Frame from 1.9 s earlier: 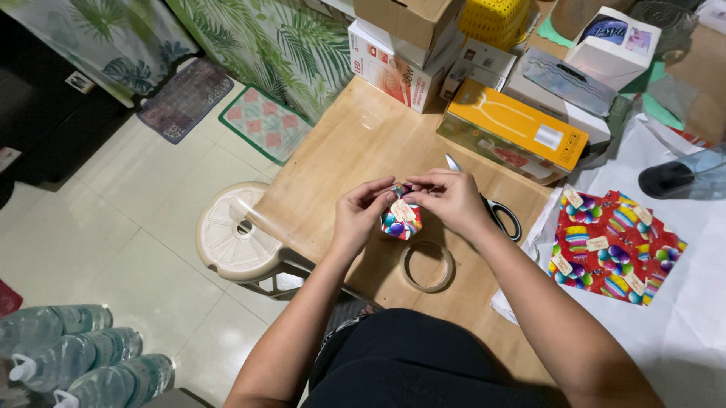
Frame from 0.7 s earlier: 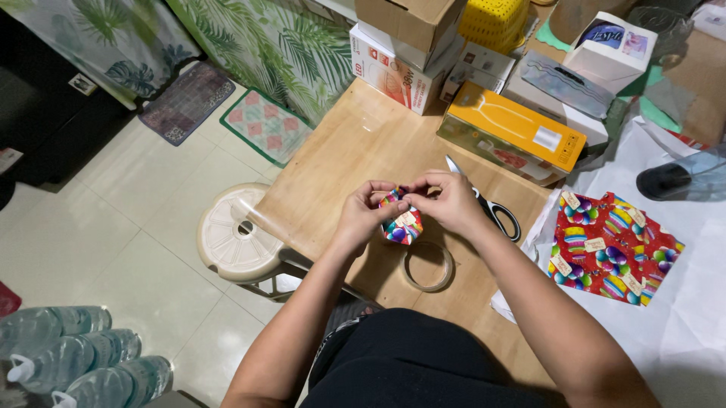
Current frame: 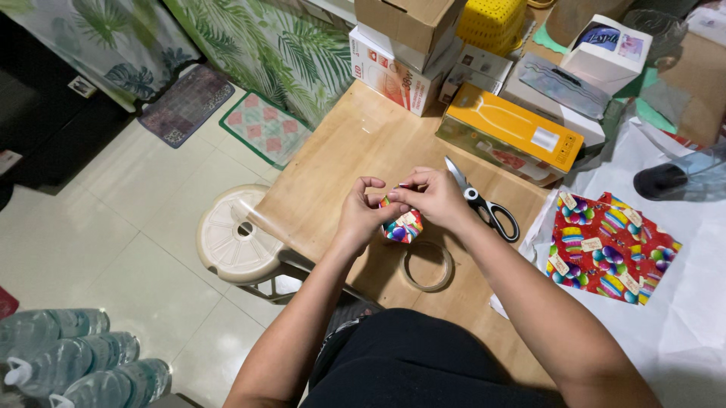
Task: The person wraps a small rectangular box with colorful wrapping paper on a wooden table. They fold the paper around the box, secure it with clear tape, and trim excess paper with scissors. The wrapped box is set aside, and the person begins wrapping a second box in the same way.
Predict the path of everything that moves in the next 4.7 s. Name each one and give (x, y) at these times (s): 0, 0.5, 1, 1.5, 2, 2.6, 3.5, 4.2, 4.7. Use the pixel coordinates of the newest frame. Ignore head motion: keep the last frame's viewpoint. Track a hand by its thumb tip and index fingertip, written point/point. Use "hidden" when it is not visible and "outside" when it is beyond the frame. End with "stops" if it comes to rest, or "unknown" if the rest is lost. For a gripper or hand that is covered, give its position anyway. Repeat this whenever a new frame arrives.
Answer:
small box wrapped in red balloon paper: (402, 223) (399, 224) (401, 226) (399, 221) (401, 218) (405, 214) (399, 216) (397, 199) (397, 199)
roll of clear tape: (427, 265) (427, 265) (427, 265) (427, 265) (427, 265) (427, 265) (427, 265) (431, 263) (440, 250)
left hand: (400, 206)/(381, 187) (395, 211)/(391, 204) (392, 253)/(388, 205) (393, 244)/(391, 202) (393, 239)/(397, 209) (391, 224)/(396, 209) (404, 236)/(382, 198) (428, 285)/(431, 266) (441, 272)/(438, 244)
right hand: (394, 194)/(396, 196) (415, 206)/(401, 199) (419, 217)/(398, 202) (432, 226)/(405, 210) (417, 235)/(407, 221) (409, 222)/(409, 219) (402, 208)/(412, 186) (462, 234)/(454, 230) (480, 245)/(465, 225)

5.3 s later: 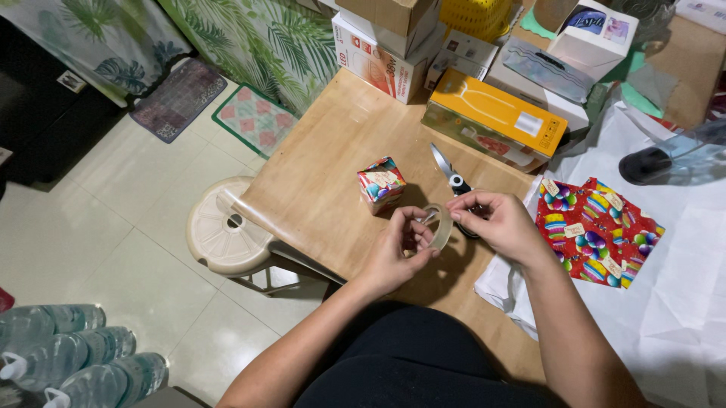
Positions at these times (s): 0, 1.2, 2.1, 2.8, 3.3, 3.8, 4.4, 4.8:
roll of clear tape: (433, 229) (414, 265) (397, 271) (399, 275) (398, 275) (394, 264) (389, 236) (405, 246)
black and white scissors: (458, 185) (458, 188) (492, 256) (490, 250) (490, 249) (506, 235) (454, 188) (435, 181)
left hand: (436, 251)/(425, 215) (425, 247)/(426, 214) (408, 256)/(416, 218) (413, 263)/(422, 223) (414, 263)/(424, 224) (414, 261)/(419, 191) (446, 258)/(441, 206) (426, 248)/(432, 204)
right hand: (454, 215)/(449, 211) (463, 214)/(469, 187) (511, 283)/(487, 262) (505, 277)/(488, 259) (507, 270)/(488, 253) (504, 254)/(506, 241) (458, 213)/(468, 189) (453, 202)/(445, 198)

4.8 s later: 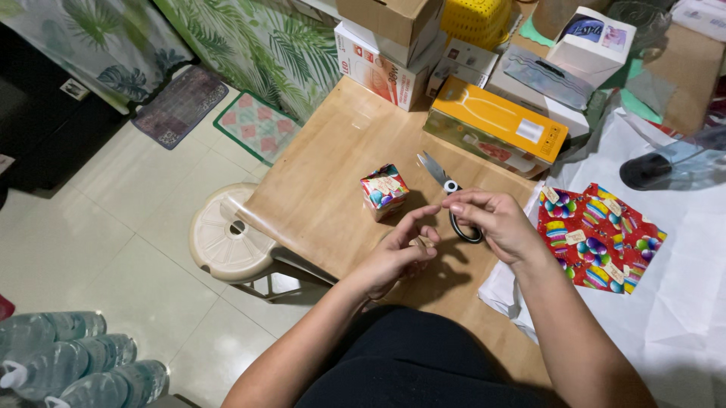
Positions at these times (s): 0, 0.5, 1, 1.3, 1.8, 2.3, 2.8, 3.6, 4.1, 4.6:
left hand: (431, 253)/(437, 210) (430, 252)/(436, 206) (399, 209)/(365, 167) (397, 205)/(381, 171) (394, 208)/(385, 183) (394, 205)/(385, 182) (391, 210)/(384, 188) (390, 209)/(384, 188) (390, 209)/(384, 187) (392, 209)/(369, 174)
right hand: (458, 208)/(449, 204) (449, 209)/(448, 207) (438, 195)/(443, 160) (402, 196)/(424, 129) (404, 196)/(426, 131) (400, 188)/(434, 127) (410, 171)/(411, 169) (399, 180)/(402, 181) (395, 186)/(399, 182) (389, 184)/(391, 151)

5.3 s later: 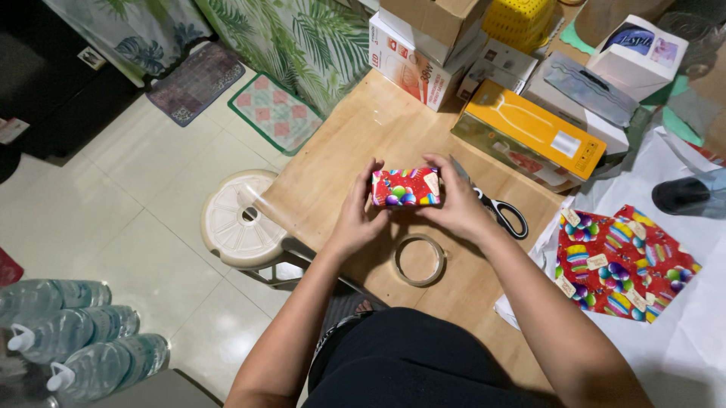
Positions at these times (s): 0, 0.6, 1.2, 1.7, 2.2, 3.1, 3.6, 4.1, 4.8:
small box wrapped in red balloon paper: (406, 187) (366, 153) stops
roll of clear tape: (419, 261) (419, 261) (419, 261) (419, 261) (419, 261) hidden hidden hidden (602, 243)
sheet of red balloon wrapping paper: (602, 264) (602, 264) (602, 264) (539, 188) (495, 173) (475, 232) (430, 265) (440, 269) (472, 279)
left hand: (387, 211)/(370, 163) (350, 187)/(320, 139) (426, 239)/(432, 201) (453, 237)/(460, 193) (444, 192)/(442, 173) (345, 226)/(314, 184) (355, 172)/(341, 148) (383, 187)/(373, 160) (423, 206)/(406, 175)
right hand: (421, 211)/(431, 158) (391, 185)/(405, 131) (467, 188)/(472, 166) (487, 217)/(521, 190) (477, 202)/(473, 198) (492, 199)/(486, 173) (451, 202)/(441, 179) (459, 270)/(461, 220) (546, 242)/(580, 202)

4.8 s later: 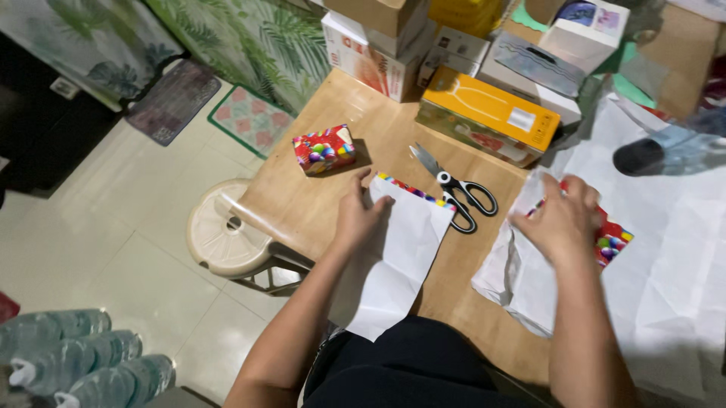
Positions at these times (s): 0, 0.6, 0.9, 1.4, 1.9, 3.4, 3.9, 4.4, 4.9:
roll of clear tape: (556, 215) (533, 233) stops
black and white scissors: (451, 187) (451, 187) (451, 187) (451, 187) (451, 187) (428, 180) (458, 177) stops
sheet of red balloon wrapping paper: (395, 255) (380, 256) (381, 250) (381, 246) (379, 247) (398, 241) (410, 238) (421, 249) (419, 227)
left hand: (388, 199)/(369, 170) (375, 193)/(374, 180) (376, 192)/(375, 170) (374, 180)/(373, 163) (374, 174)/(375, 179) (387, 228)/(375, 201) (405, 228)/(389, 203) (395, 178)/(394, 154) (349, 242)/(355, 235)
right hand: (510, 221)/(538, 179) (392, 207)/(389, 191) (395, 197)/(393, 183) (397, 192)/(392, 178) (407, 193)/(402, 179) (449, 201)/(445, 182) (456, 209)/(467, 189) (432, 216)/(417, 179) (433, 168)/(425, 167)

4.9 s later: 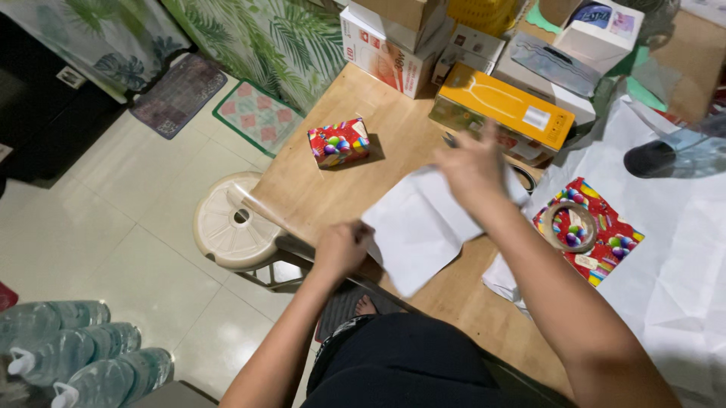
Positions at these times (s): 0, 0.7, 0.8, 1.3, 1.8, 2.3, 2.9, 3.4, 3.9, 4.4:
sheet of red balloon wrapping paper: (437, 221) (403, 241) (398, 260) (393, 333) (393, 333) (393, 333) (393, 333) (411, 178) stops
small white printed box: (475, 46) (475, 46) (475, 46) (427, 172) (427, 156) (438, 192) (413, 204) (411, 208) (414, 197) (413, 197)
left hand: (365, 235)/(370, 228) (412, 256)/(403, 227) (412, 264)/(400, 236) (431, 282)/(423, 245) (432, 270)/(420, 232) (407, 249)/(384, 206) (403, 225)/(389, 187) (397, 232)/(387, 196) (376, 199)/(388, 197) (395, 206)/(392, 190)
right hand: (451, 162)/(443, 161) (424, 151)/(419, 137) (439, 137)/(434, 128) (449, 173)/(447, 170) (447, 168)/(445, 149) (461, 195)/(452, 172) (424, 230)/(431, 203) (427, 243)/(435, 241) (427, 210)/(431, 206) (431, 208)/(440, 204)

